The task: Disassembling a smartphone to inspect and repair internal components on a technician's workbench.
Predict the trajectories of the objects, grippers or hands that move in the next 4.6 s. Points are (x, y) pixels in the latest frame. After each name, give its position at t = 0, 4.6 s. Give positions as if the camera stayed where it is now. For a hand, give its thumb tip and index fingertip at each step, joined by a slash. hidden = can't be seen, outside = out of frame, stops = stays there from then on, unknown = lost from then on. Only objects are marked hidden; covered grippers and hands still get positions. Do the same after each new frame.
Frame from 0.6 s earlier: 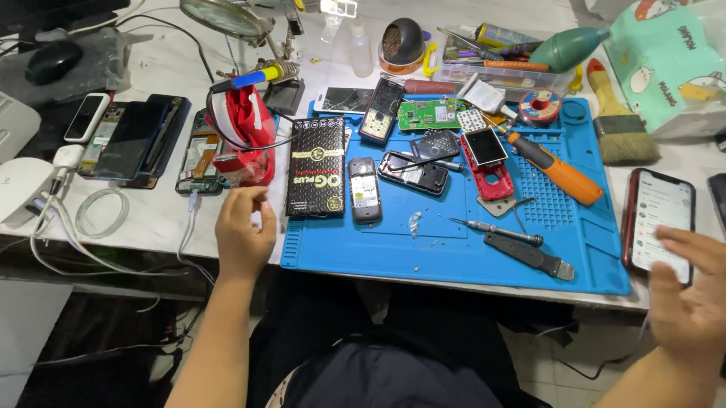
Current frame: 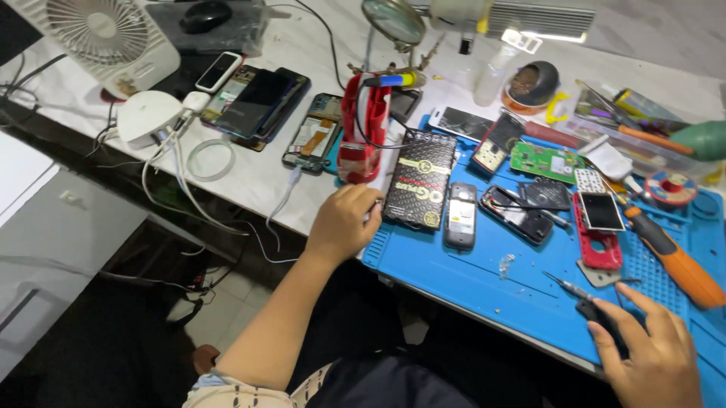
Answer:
left hand: (375, 208)/(380, 201) (318, 158)/(294, 119)

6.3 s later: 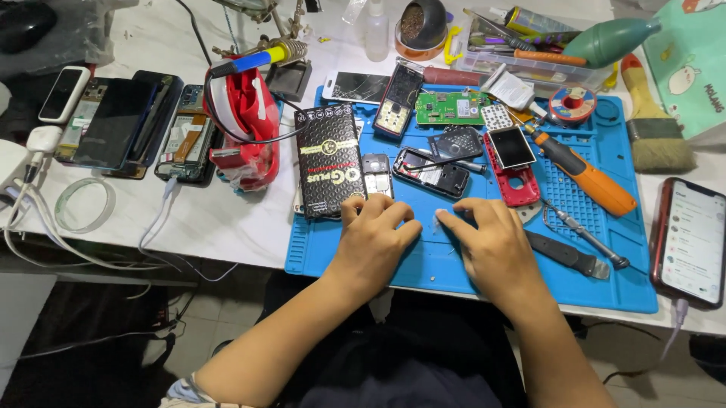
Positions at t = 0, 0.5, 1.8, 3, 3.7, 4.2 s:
left hand: (408, 221)/(409, 233) (418, 216)/(418, 229) (440, 229)/(439, 230) (462, 246)/(472, 244) (185, 175)/(186, 173) (193, 173)/(202, 165)
right hand: (465, 229)/(442, 216) (473, 220)/(464, 217) (468, 226)/(470, 231) (472, 237)/(476, 242) (474, 234)/(475, 234) (472, 231)/(473, 236)

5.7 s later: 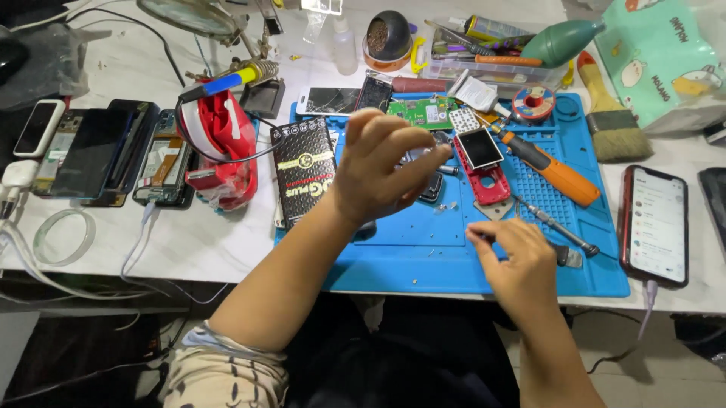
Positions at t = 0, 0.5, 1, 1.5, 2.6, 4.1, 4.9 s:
black phone front bezel: (428, 147) (428, 147) (428, 147) (428, 147) (428, 147) (428, 147) (424, 129)
left hand: (430, 159)/(444, 154) (462, 228)/(448, 229) (467, 225)/(461, 230) (464, 277)/(461, 248) (170, 193)/(168, 189) (358, 103)/(363, 74) (406, 140)/(402, 138)
right hand: (468, 232)/(471, 230) (469, 248)/(472, 246) (494, 235)/(501, 240) (464, 280)/(483, 285) (504, 223)/(508, 219) (401, 261)/(390, 269) (454, 131)/(443, 122)

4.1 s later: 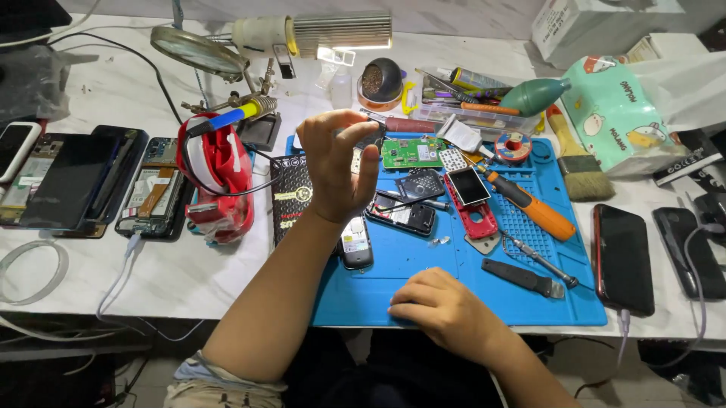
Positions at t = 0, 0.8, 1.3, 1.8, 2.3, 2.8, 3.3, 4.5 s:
black phone housing: (402, 213) (402, 213) (409, 213) (407, 199) (406, 189) (404, 189) (406, 196) (415, 216)
black phone front bezel: (421, 185) (427, 176) (500, 157) (456, 251) stops
phone circuit board with screen and white keypad: (464, 178) (464, 178) (464, 178) (456, 167) (465, 189) (476, 165) (467, 163) (459, 167)
small black speaker module: hidden hidden hidden hidden hidden (481, 193) (484, 194) (441, 195)
left hand: (374, 153)/(378, 127) (409, 184)/(405, 182) (395, 231)/(414, 196) (398, 220)/(410, 186) (409, 212)/(415, 173) (408, 210)/(412, 173) (406, 219)/(412, 182) (438, 204)/(442, 185)
right hand: (409, 302)/(395, 310) (448, 174)/(437, 166) (515, 160)/(506, 141) (458, 184)/(472, 190) (485, 169)/(488, 156) (481, 166)/(484, 153) (493, 157)/(471, 152) (462, 177)/(460, 149)

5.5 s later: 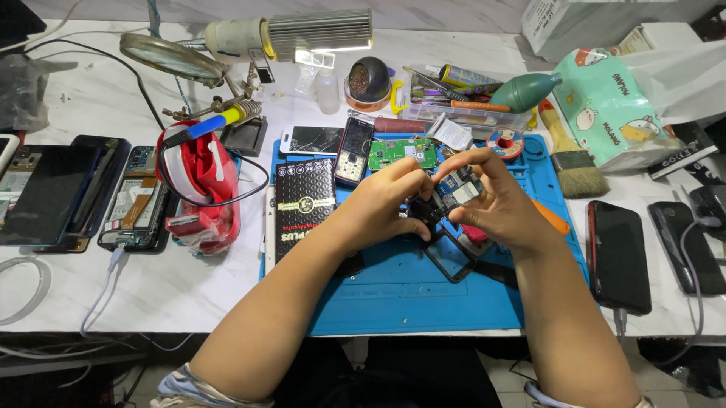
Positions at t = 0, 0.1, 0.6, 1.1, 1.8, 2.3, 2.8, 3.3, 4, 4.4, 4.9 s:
black phone housing: (415, 212) (416, 211) (420, 215) (426, 218) (421, 217) (423, 219) (432, 232) stops
phone circuit board with screen and white keypad: (456, 188) (458, 189) (459, 186) (467, 176) (472, 186) (479, 183) (481, 178) (574, 155) (483, 181) (470, 185) (468, 182)
small black speaker module: (427, 209) (428, 206) (431, 209) (434, 215) (437, 212) (443, 210) (436, 208) (439, 207) (443, 205) (425, 197) (429, 199)
left hand: (433, 240)/(423, 196) (435, 235)/(424, 194) (439, 243)/(423, 200) (441, 254)/(437, 200) (444, 230)/(402, 219) (445, 226)/(437, 201) (447, 206)/(434, 206) (474, 236)/(461, 233) (447, 210)/(437, 206) (440, 201)/(424, 190) (448, 210)/(441, 191)
right hand: (449, 214)/(453, 165) (450, 217)/(458, 168) (452, 214)/(459, 162) (471, 192)/(462, 155) (471, 173)/(470, 154) (470, 166)/(484, 148) (478, 145)/(504, 146) (593, 120)/(599, 136) (476, 153)/(493, 161) (469, 163)/(498, 182) (463, 156)/(490, 169)

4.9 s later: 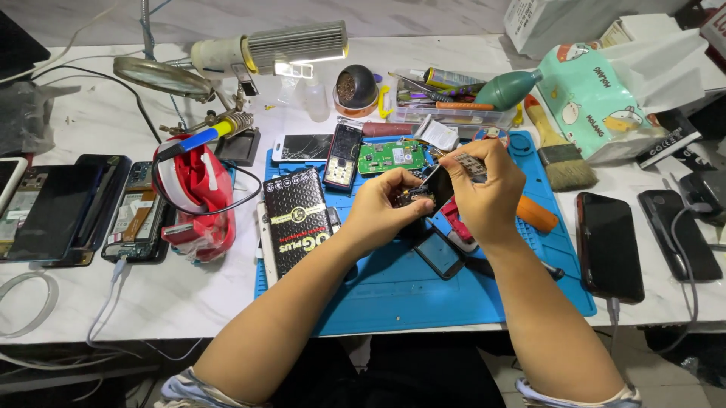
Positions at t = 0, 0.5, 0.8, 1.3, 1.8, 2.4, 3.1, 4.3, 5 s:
black phone housing: (413, 231) (413, 231) (413, 231) (427, 228) (416, 224) (391, 222) (361, 156) (353, 165) (339, 151)
black phone front bezel: (438, 254) (438, 254) (438, 254) (438, 254) (438, 254) (438, 254) (438, 254) (441, 214) (480, 211)
phone circuit board with screen and white keypad: (449, 179) (457, 170) (459, 168) (519, 146) (412, 153) stops
small black speaker module: (413, 197) (411, 197) (424, 208) (444, 227) (434, 230) (415, 226) (447, 179) hidden (448, 181)
left hand: (431, 207)/(424, 189) (426, 198)/(421, 183) (426, 201)/(422, 192) (439, 243)/(444, 215) (420, 217)/(420, 201) (388, 251)/(388, 195) (386, 179)/(365, 156) (338, 139)/(358, 138) (319, 135)/(346, 131)
right hand: (441, 154)/(467, 165) (449, 146)/(477, 160) (452, 149)/(477, 165) (523, 117)/(544, 133) (435, 160)/(443, 132) (418, 249)/(412, 205) (446, 197)/(441, 162) (432, 187)/(428, 183) (371, 237)/(359, 221)

